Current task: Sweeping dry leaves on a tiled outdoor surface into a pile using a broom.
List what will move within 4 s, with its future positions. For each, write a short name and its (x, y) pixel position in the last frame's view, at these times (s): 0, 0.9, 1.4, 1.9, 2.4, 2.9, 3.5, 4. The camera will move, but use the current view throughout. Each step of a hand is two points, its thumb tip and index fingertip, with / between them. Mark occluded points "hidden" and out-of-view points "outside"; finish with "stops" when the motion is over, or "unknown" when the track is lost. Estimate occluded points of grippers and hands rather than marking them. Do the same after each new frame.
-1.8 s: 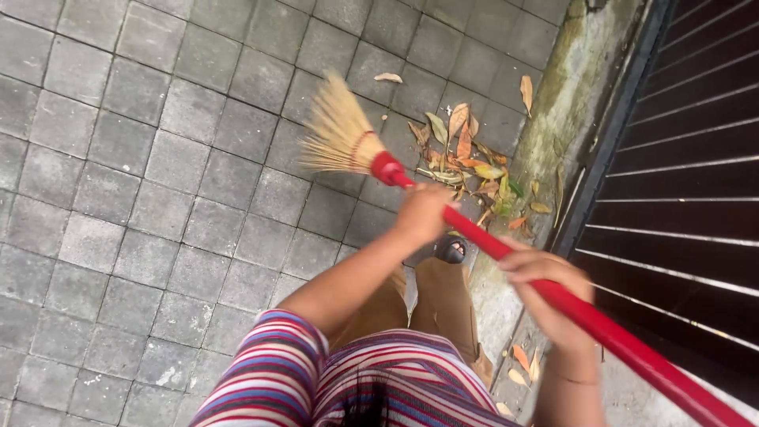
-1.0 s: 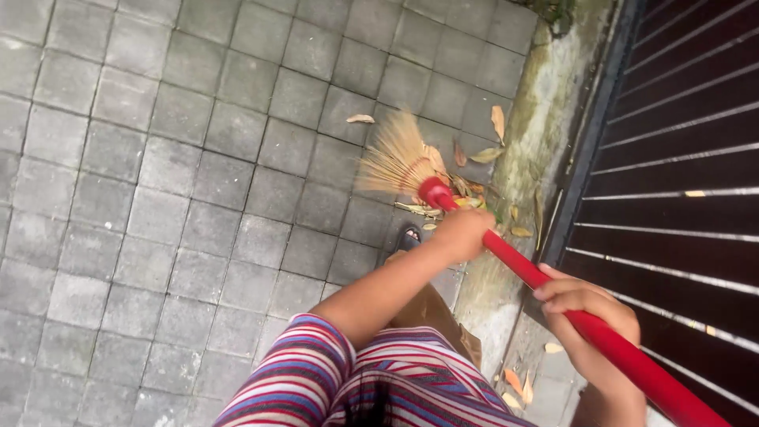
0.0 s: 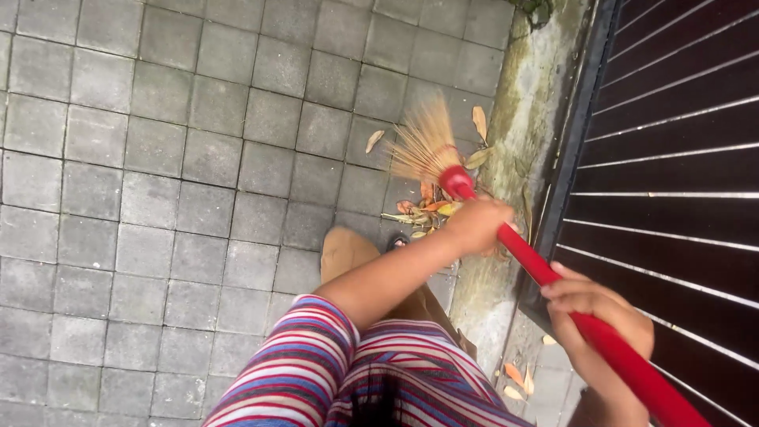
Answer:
straw broom with red handle: (504, 232) (495, 225) (482, 117) (581, 225) (556, 139) (528, 114) outside (551, 46)
pile of dry leaves: (441, 202) (467, 161) (537, 155) (594, 165) (593, 180) (600, 170) (582, 115) (604, 148)
left hand: (487, 234)/(498, 236) (486, 236)/(489, 237) (471, 130)/(459, 126) (532, 236)/(542, 237) (516, 144)/(514, 148) (490, 124)/(488, 129) outside (505, 67)/(505, 77)
right hand: (549, 302)/(551, 315) (499, 275)/(492, 281) (517, 129)/(509, 133) (608, 242)/(612, 239) (590, 128)/(598, 125) (536, 45)/(538, 49) outside outside

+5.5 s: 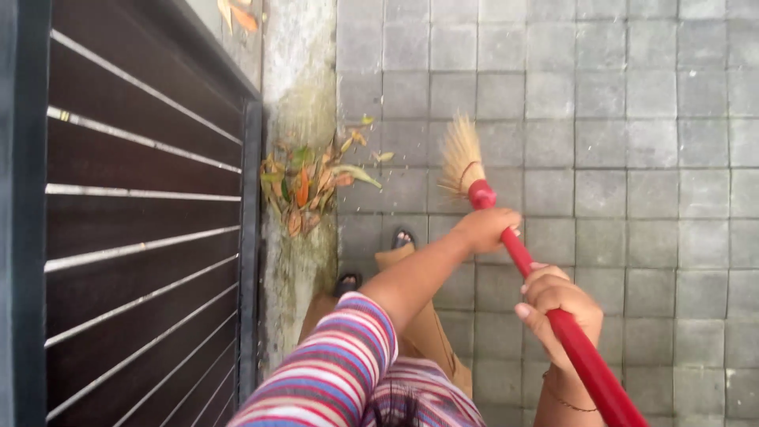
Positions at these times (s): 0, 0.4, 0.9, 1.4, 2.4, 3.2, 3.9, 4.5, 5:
straw broom with red handle: (510, 240) (436, 174) (496, 117) (469, 141) (484, 143) (560, 184) (492, 213) (416, 310) (348, 356)
pile of dry leaves: (308, 180) (317, 131) (322, 122) (339, 90) (339, 123) (325, 160) (340, 189) (252, 301) (216, 347)
left hand: (519, 234)/(509, 233) (426, 184)/(420, 173) (504, 122)/(495, 116) (460, 161)/(461, 153) (478, 142)/(470, 140) (560, 185)/(550, 187) (488, 206)/(478, 203) (412, 289)/(420, 288) (355, 331)/(353, 323)
right hand: (519, 306)/(539, 325) (512, 194)/(529, 206) (536, 146)/(539, 160) (578, 163)/(581, 177) (568, 176)/(560, 182) (659, 242)/(648, 248) (584, 275)/(577, 282) (477, 418)/(470, 422) outside

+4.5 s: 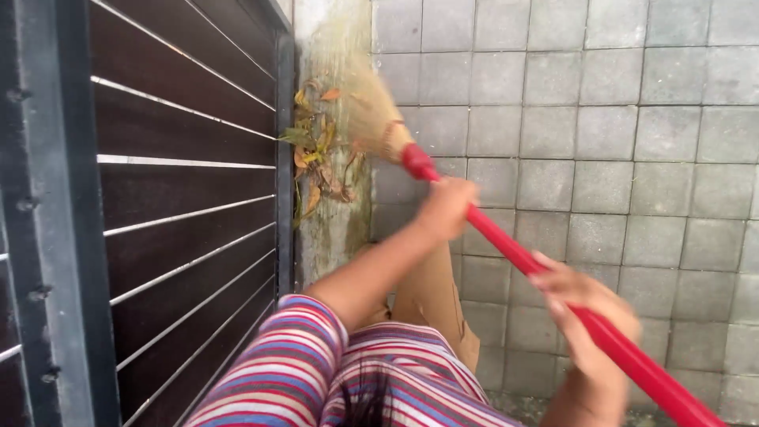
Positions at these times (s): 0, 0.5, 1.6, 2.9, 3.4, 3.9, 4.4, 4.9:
straw broom with red handle: (473, 216) (397, 266) (622, 310) outside outside outside outside outside
pile of dry leaves: (318, 152) (280, 205) (491, 291) hidden hidden hidden hidden hidden
left hand: (462, 209)/(471, 207) (399, 253)/(398, 244) (566, 277)/(564, 273) (719, 170)/(703, 170) outside outside outside outside
right hand: (554, 299)/(545, 305) (428, 344)/(424, 350) outside outside outside outside outside outside

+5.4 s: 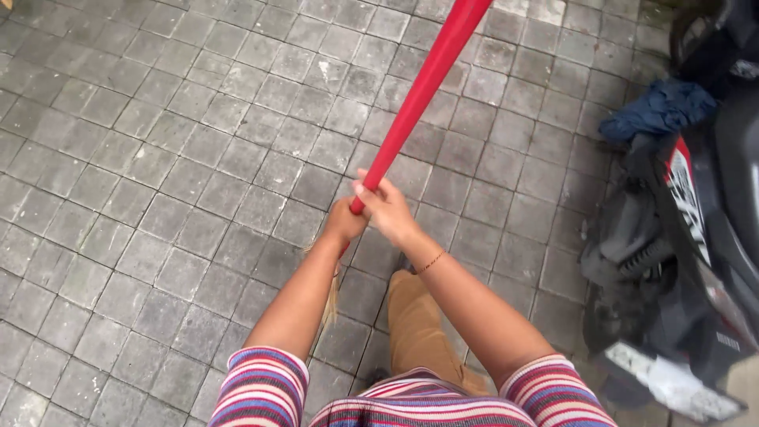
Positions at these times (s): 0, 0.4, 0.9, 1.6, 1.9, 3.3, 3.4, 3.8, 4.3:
straw broom with red handle: (359, 204) (385, 69) outside outside outside outside outside outside outside
left hand: (368, 211)/(369, 213) (393, 83)/(393, 91) outside outside outside outside outside outside outside
right hand: (353, 187)/(357, 171) (388, 51)/(395, 28) (424, 2)/outside outside outside outside outside outside outside

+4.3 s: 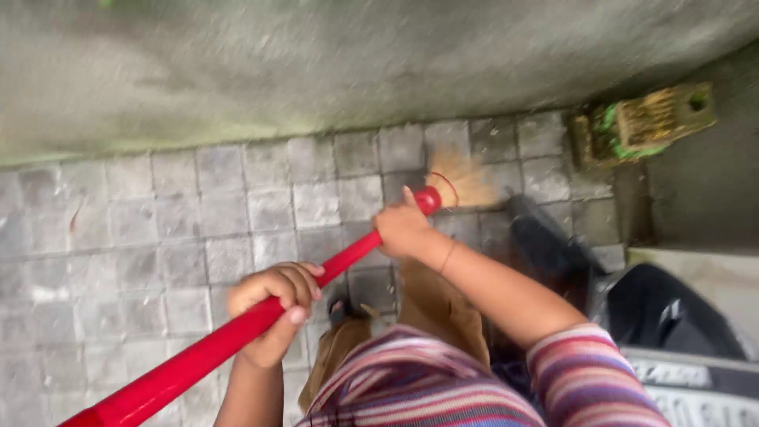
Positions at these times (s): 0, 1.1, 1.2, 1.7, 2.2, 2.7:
straw broom with red handle: (370, 242) (530, 134) (517, 122) (474, 127) (367, 170) (347, 220)
left hand: (303, 308)/(291, 313) (578, 108)/(564, 118) (560, 110)/(549, 113) (541, 103)/(517, 100) (372, 151)/(376, 165) (357, 221)/(350, 233)
right hand: (382, 242)/(386, 237) (513, 158)/(511, 149) (495, 139)/(491, 131) (471, 142)/(470, 143) (360, 185)/(357, 182) (363, 221)/(355, 218)

